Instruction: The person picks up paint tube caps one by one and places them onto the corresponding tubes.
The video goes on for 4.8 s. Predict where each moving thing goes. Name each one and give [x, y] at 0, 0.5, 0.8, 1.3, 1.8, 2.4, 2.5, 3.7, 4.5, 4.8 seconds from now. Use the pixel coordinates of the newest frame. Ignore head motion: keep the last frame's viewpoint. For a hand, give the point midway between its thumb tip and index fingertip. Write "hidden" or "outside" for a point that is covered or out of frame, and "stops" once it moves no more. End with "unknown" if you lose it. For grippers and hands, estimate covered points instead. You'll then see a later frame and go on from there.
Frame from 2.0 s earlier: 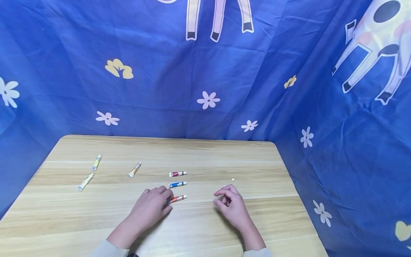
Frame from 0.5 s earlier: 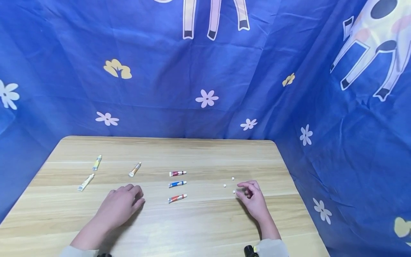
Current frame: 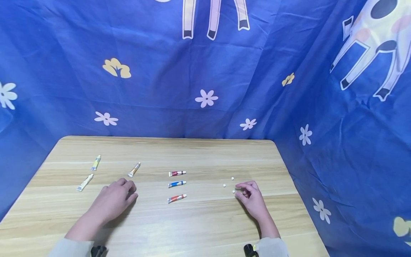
ochre paint tube: [134, 169] [134, 169] [134, 169] [134, 169] [135, 167] [136, 167] [136, 167] [130, 172] [133, 181] [135, 186]
small white cap: [234, 191] [234, 191] [234, 191] [234, 191] [233, 191] [233, 190] [233, 190] [241, 186] [244, 185] [245, 184]
left hand: [124, 195] [122, 188] [122, 183] [123, 177] [123, 171] [121, 169] [120, 170] [116, 173] [120, 183] [122, 188]
right hand: [224, 191] [223, 191] [222, 192] [222, 192] [222, 192] [223, 192] [223, 192] [231, 186] [233, 185] [234, 184]

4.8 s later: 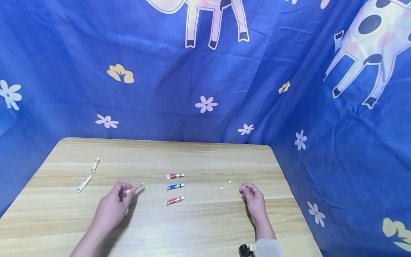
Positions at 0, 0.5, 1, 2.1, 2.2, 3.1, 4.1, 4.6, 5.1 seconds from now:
ochre paint tube: [134, 188] [137, 197] [150, 202] [173, 211] [175, 212] [180, 216] stops
small white cap: [243, 187] [247, 186] [248, 185] [208, 199] [205, 201] [190, 212] [190, 218] stops
left hand: [121, 191] [125, 200] [136, 207] [159, 217] [161, 218] [167, 220] stops
right hand: [232, 188] [237, 186] [237, 184] [197, 201] [194, 203] [178, 214] [178, 218] stops

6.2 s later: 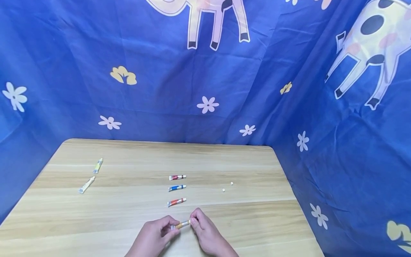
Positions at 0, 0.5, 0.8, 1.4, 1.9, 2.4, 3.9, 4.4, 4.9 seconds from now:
ochre paint tube: [180, 226] [178, 223] [177, 217] stops
small white cap: [189, 222] [188, 222] [185, 216] stops
left hand: [169, 231] [166, 227] [163, 222] [164, 218] [162, 216] [147, 212] [74, 203] [67, 189] [67, 180]
right hand: [178, 222] [177, 223] [183, 219] [194, 214] [204, 206] [212, 197] [227, 179] [225, 179] [222, 181]

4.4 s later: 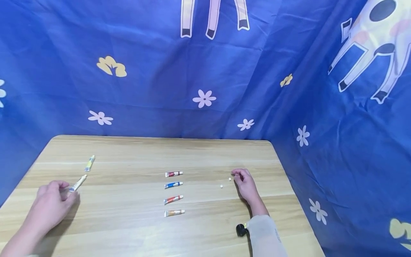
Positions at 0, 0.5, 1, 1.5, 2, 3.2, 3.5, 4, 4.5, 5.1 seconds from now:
white paint tube: [78, 183] [80, 180] [79, 182] [79, 183] [80, 185] [72, 191] [83, 195] [93, 196] [101, 197] [108, 199]
small white cap: [230, 178] [230, 178] [230, 178] [230, 179] [230, 179] [235, 177] [237, 175] [238, 175] [238, 175] [248, 178]
left hand: [57, 188] [58, 179] [61, 183] [62, 186] [64, 187] [58, 193] [68, 194] [74, 198] [84, 199] [93, 201]
right hand: [222, 175] [220, 177] [218, 178] [218, 179] [218, 179] [223, 175] [225, 175] [227, 175] [226, 175] [236, 176]

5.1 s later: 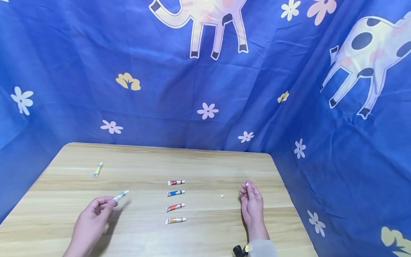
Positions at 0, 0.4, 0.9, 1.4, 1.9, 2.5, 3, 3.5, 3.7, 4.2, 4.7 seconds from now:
white paint tube: [119, 197] [129, 197] [152, 204] [163, 209] [175, 212] [176, 215] [177, 217] [176, 217] [176, 218] [176, 220] [179, 222]
small white cap: [247, 184] [237, 189] [212, 198] [198, 204] [186, 210] [186, 213] [186, 216] [186, 215] [186, 217] stops
left hand: [103, 200] [113, 200] [136, 208] [148, 211] [159, 215] [161, 217] [163, 221] [161, 220] [161, 220] [164, 224] [167, 225]
right hand: [237, 183] [226, 188] [200, 198] [186, 207] [173, 212] [172, 214] [174, 217] [174, 217] [174, 219] [175, 217] [177, 218]

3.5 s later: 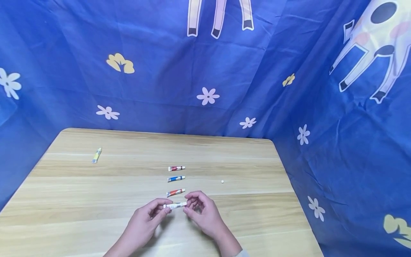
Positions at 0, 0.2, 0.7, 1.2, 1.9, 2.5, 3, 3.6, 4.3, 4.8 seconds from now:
white paint tube: [175, 206] [175, 206] [175, 208] [179, 210] [178, 213] [177, 217] stops
small white cap: [186, 203] [185, 206] [185, 205] [188, 206] [187, 211] [185, 217] stops
left hand: [160, 208] [160, 209] [163, 212] [166, 214] [163, 214] [161, 221] [161, 221] [146, 221] [139, 223] [132, 217]
right hand: [173, 205] [173, 207] [174, 205] [177, 206] [177, 207] [192, 198] [205, 193] [217, 184] [214, 178] [212, 180]

